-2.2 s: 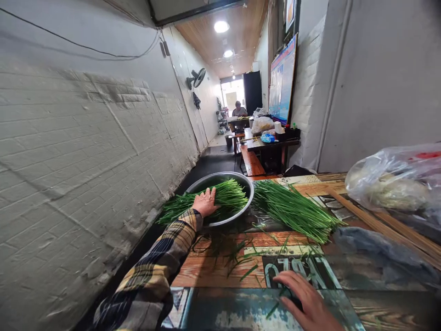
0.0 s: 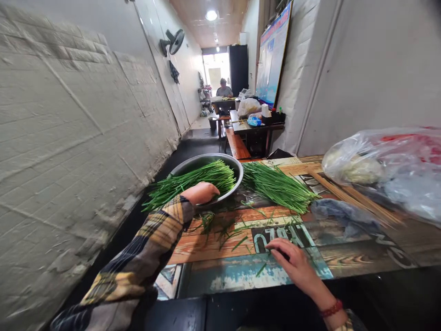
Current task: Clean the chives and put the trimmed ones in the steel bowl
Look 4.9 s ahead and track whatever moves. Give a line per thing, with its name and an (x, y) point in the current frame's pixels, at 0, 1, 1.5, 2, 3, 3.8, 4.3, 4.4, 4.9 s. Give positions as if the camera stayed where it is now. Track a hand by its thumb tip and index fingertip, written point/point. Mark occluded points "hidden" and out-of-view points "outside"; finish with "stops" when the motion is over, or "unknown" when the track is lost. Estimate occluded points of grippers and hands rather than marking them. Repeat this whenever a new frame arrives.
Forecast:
loose chive trimmings: (220, 228) (210, 218) (201, 217) stops
left hand: (216, 193)/(222, 196) (244, 224)/(245, 207) (310, 320)/(301, 267) (264, 247)/(270, 226) (279, 213)/(282, 212) (258, 200)/(261, 205) (265, 206)/(264, 213) (264, 207)/(266, 212) (275, 213)/(274, 216)
right hand: (275, 249)/(269, 249) (303, 238)/(293, 240) (311, 244)/(300, 243) (311, 239)/(299, 240) (305, 235)/(296, 235) (286, 204)/(281, 201) (290, 210)/(288, 209) (286, 211)/(284, 209) (283, 214)/(282, 213)

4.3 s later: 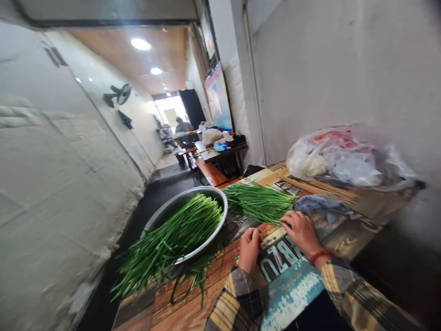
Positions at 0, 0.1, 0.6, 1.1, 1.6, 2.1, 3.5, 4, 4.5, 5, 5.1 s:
small bunch of chives: hidden hidden (269, 227) (270, 229) (263, 221) (264, 222) (250, 228) (267, 234) (260, 231) stops
left hand: (258, 228)/(260, 235) (258, 229)/(261, 233) (269, 231)/(269, 234) (268, 234)/(269, 239) (264, 229)/(264, 232) (261, 232)/(262, 235) (259, 228)/(259, 231) (265, 233)/(266, 226) (264, 231)/(265, 237) stops
right hand: (280, 222)/(278, 221) (278, 224)/(275, 223) (277, 228)/(275, 228) (278, 223)/(279, 226) (282, 223)/(280, 225) (271, 212)/(273, 216) (275, 223)/(279, 224) (267, 229)/(266, 230) (268, 224)/(266, 223) (269, 217)/(270, 220) (274, 211)/(275, 215)

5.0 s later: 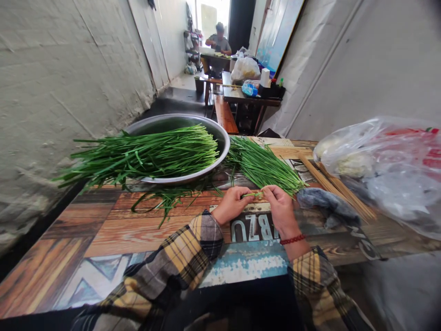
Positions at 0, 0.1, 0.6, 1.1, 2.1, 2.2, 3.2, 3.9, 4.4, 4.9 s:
small bunch of chives: (251, 194) (251, 195) (250, 193) (250, 193) (247, 184) (244, 187) (243, 189) (249, 193) (248, 192) (250, 197)
left hand: (254, 197)/(253, 203) (253, 196)/(251, 203) (251, 194)/(251, 200) (247, 195)/(250, 196) (246, 187)/(245, 196) (247, 189)/(245, 195) (246, 189)/(250, 192) (250, 197)/(249, 202) (248, 195)/(245, 202) (247, 199)/(248, 203)
right hand: (266, 188)/(265, 191) (276, 185)/(273, 189) (261, 191)/(260, 193) (269, 188)/(266, 188) (274, 192)/(274, 193) (271, 193)/(271, 193) (256, 204)/(257, 207) (259, 197)/(261, 186) (265, 193)/(263, 187) (263, 192)/(262, 192)

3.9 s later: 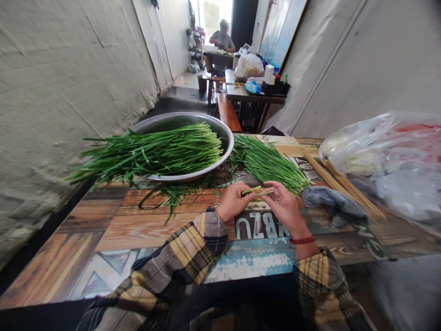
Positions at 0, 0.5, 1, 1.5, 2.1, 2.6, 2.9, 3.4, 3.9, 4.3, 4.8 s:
small bunch of chives: (253, 190) (252, 189) (255, 195) (255, 193) (242, 179) (243, 183) (244, 181) (254, 195) (250, 190) (251, 189) (245, 184)
left hand: (254, 195)/(253, 200) (252, 193)/(249, 200) (251, 197)/(253, 200) (248, 195)/(252, 197) (243, 180)/(245, 187) (246, 181)/(248, 189) (246, 181)/(248, 189) (257, 197)/(257, 201) (254, 192)/(250, 200) (253, 190)/(252, 198) (251, 183)/(249, 194)
right hand: (263, 194)/(266, 184) (270, 191)/(268, 184) (268, 189)/(266, 190) (271, 188)/(269, 188) (259, 197)/(253, 192) (287, 186)/(286, 192) (280, 191)/(281, 194) (265, 194)/(261, 194) (271, 189)/(268, 192) (289, 185)/(283, 187) (277, 192)/(275, 193)

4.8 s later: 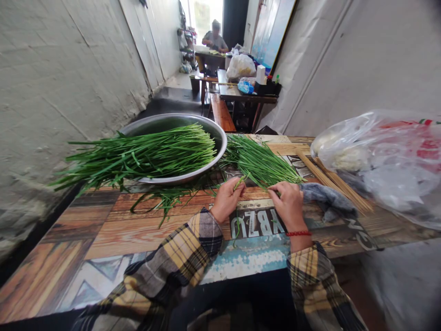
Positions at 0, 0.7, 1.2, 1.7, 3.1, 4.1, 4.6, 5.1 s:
small bunch of chives: (239, 184) (244, 189) (247, 194) (250, 191) (247, 189) stops
left hand: (244, 182)/(243, 194) (250, 193)/(244, 201) (249, 195)/(247, 201) (246, 194)/(248, 200) (246, 192)/(245, 198) (246, 189)/(241, 197) (247, 191)/(246, 197) (241, 190)/(246, 189)
right hand: (271, 190)/(269, 192) (272, 184)/(267, 186) (260, 192)/(259, 195) unknown

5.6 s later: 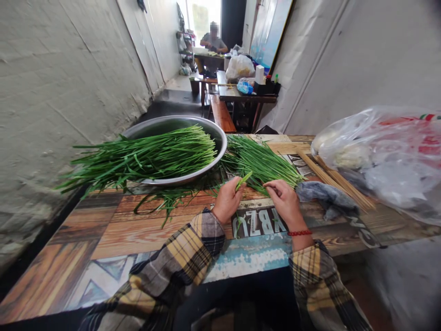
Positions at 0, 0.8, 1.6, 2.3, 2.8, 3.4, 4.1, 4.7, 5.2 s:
small bunch of chives: (243, 181) (239, 181) (251, 188) (243, 186) (250, 193) (260, 202) stops
left hand: (245, 185)/(242, 192) (247, 184)/(248, 191) (252, 191)/(261, 186) (253, 189)/(251, 197) unknown
right hand: (271, 187)/(266, 186) (276, 191)/(275, 192) (271, 213)/(267, 216) (291, 201)/(285, 202) (288, 201)/(283, 201) (281, 208)/(277, 206) (267, 210)/(272, 194) (280, 208)/(275, 204) (270, 203)/(267, 203)

